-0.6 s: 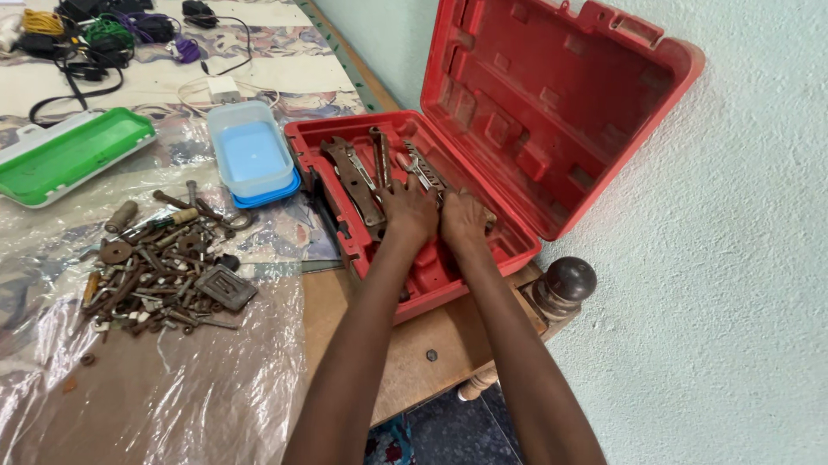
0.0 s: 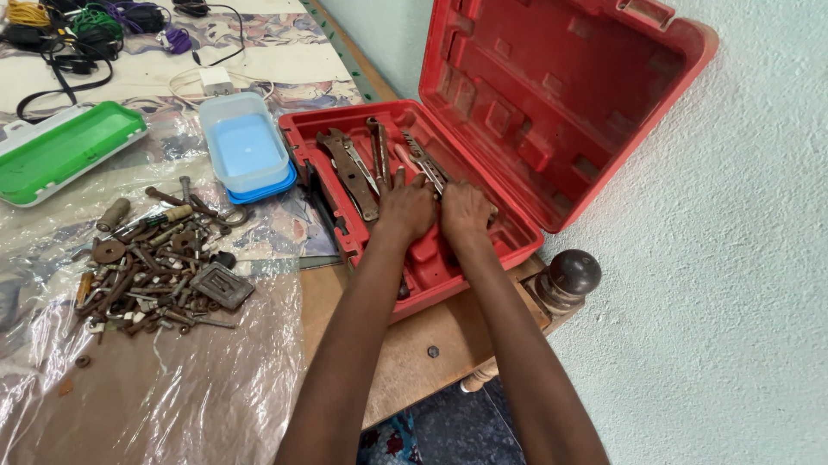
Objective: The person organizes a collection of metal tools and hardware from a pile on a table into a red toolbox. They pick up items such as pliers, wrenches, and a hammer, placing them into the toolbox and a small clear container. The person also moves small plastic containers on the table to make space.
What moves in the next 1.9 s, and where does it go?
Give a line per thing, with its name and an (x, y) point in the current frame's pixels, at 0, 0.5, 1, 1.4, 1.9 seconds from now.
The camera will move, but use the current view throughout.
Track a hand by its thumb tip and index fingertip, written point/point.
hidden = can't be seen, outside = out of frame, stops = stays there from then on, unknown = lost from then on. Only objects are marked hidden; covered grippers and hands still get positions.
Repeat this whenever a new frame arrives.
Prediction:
right hand: (453, 201)/(454, 196) (454, 196)/(456, 196) (452, 190)/(455, 193) (461, 185)/(460, 186) (458, 182)/(458, 184)

